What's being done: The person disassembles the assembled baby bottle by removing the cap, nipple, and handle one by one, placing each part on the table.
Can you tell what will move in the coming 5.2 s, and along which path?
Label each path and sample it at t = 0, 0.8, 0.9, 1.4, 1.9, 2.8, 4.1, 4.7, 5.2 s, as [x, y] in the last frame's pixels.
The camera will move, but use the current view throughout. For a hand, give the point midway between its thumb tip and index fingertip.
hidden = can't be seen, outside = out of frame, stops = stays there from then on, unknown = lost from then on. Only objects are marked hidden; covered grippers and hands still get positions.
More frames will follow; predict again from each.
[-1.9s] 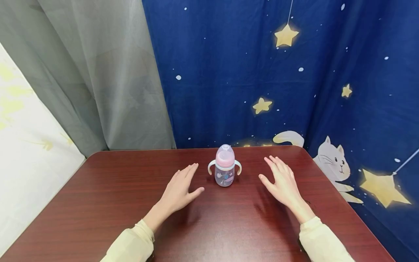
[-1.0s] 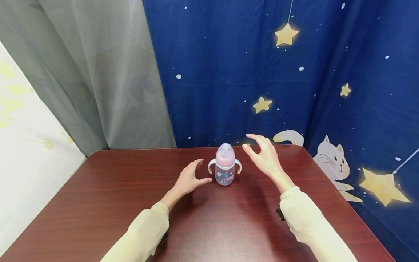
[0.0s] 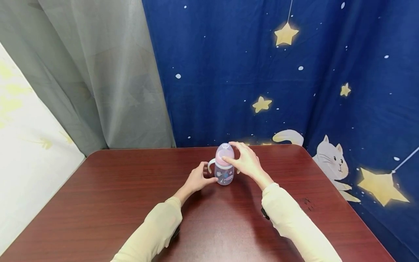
clear baby bottle with handles: [224, 175] [224, 175] [224, 176] [223, 177] [220, 175] [213, 181] [213, 197] stops
translucent bottle cap: [225, 151] [225, 152] [225, 152] [226, 154] [230, 152] [241, 162] [246, 188] [246, 192] [242, 192]
pink screw ring with nipple: [224, 158] [224, 158] [224, 159] [225, 160] [226, 158] [231, 167] [236, 191] stops
left hand: [210, 173] [213, 173] [213, 173] [214, 173] [214, 171] [213, 180] [210, 198] stops
right hand: [222, 150] [219, 150] [219, 151] [220, 153] [224, 151] [237, 161] [239, 190] [233, 194] [228, 194]

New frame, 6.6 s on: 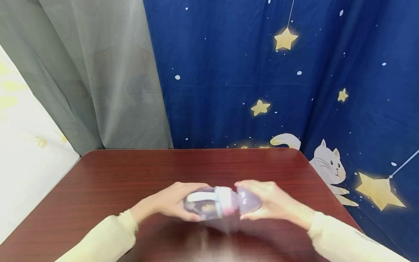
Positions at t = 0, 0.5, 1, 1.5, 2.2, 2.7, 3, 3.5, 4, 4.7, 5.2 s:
clear baby bottle with handles: [202, 204] [189, 196] stops
translucent bottle cap: [249, 200] [270, 186] [277, 180] [288, 172] [281, 171] [279, 175] [279, 177] [281, 179] [282, 182] [280, 189] [279, 194]
pink screw ring with nipple: [227, 201] [214, 191] stops
left hand: [198, 204] [187, 196] stops
right hand: [241, 200] [257, 188] [264, 182] [276, 174] [273, 174] [272, 178] [272, 180] [274, 182] [274, 186] [273, 193] [272, 197]

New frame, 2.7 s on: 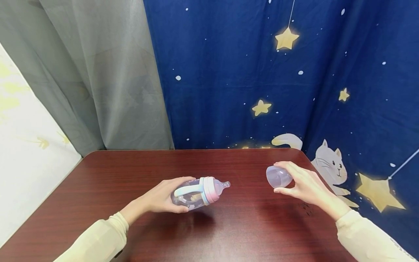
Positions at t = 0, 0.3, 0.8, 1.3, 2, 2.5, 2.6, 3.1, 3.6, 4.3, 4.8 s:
translucent bottle cap: [279, 177] [279, 180] [282, 180] [282, 181] [279, 187] [279, 192] [278, 193] [280, 195] stops
right hand: [272, 179] [273, 181] [275, 183] [274, 186] [274, 194] [273, 198] [272, 199] [273, 201] stops

